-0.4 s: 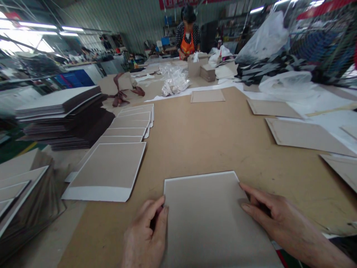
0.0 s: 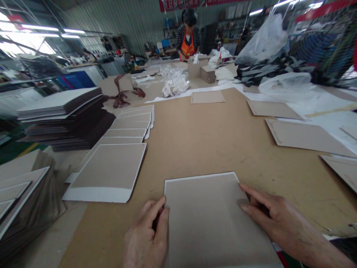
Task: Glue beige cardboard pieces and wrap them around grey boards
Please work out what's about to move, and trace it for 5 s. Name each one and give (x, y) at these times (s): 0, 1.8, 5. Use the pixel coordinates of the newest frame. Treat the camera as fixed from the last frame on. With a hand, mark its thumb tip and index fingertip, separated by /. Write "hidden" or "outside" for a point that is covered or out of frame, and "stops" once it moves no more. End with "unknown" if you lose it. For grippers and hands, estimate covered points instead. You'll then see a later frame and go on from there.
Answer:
beige cardboard piece: (212, 222) (208, 200) (110, 175)
grey board with rounded corners: (200, 177) (200, 176) (110, 183)
left hand: (166, 209)/(168, 200) (184, 259)/(193, 233) unknown
right hand: (243, 202)/(235, 188) (241, 190)/(240, 172) (193, 170)/(187, 163)

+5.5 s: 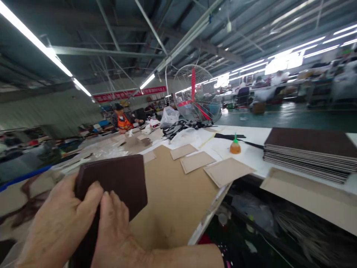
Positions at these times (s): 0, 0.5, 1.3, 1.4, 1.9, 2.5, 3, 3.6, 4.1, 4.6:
stack of grey boards with brown backs: (114, 194) (126, 200) (155, 247) (156, 245) (155, 244) (150, 238) (152, 237) stops
beige cardboard piece: (148, 156) (148, 156) (148, 156) (148, 156) (148, 156) (148, 156) (144, 161) (141, 175) (137, 193) (140, 192)
grey board with rounded corners: hidden (123, 199) (155, 240) (155, 240) (155, 237) (152, 236) (154, 236) stops
right hand: outside/(94, 195) (148, 221)/(146, 185) (191, 213)/(188, 207) (191, 215)/(189, 208) (185, 231)/(183, 218) (146, 186)/(143, 184) (139, 168)/(141, 163) (141, 185)/(141, 174) (157, 169)/(159, 165) (160, 177)/(161, 174)

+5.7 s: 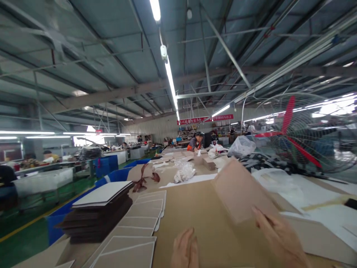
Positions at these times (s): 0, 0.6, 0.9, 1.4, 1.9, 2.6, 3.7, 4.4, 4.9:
beige cardboard piece: (243, 192) (248, 263) outside outside outside outside outside outside outside
left hand: (192, 236)/(196, 237) (207, 259)/outside outside outside outside outside unknown
right hand: (252, 211)/(252, 213) outside outside outside outside outside outside outside outside

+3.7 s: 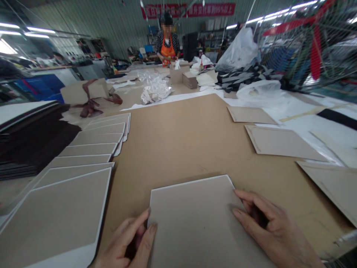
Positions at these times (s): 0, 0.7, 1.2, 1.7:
beige cardboard piece: (201, 226) (198, 219) (200, 233) (202, 227)
right hand: (237, 208)/(233, 197) (235, 208)/(232, 198) (231, 221)/(203, 209) (238, 190)/(227, 185)

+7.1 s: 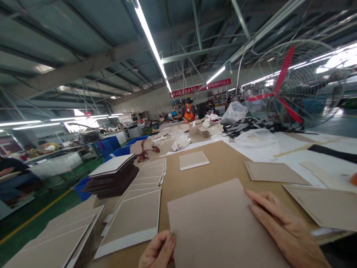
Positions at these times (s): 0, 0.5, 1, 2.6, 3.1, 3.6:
beige cardboard piece: (218, 231) (224, 240) (230, 248) (215, 224) (213, 220) (214, 219)

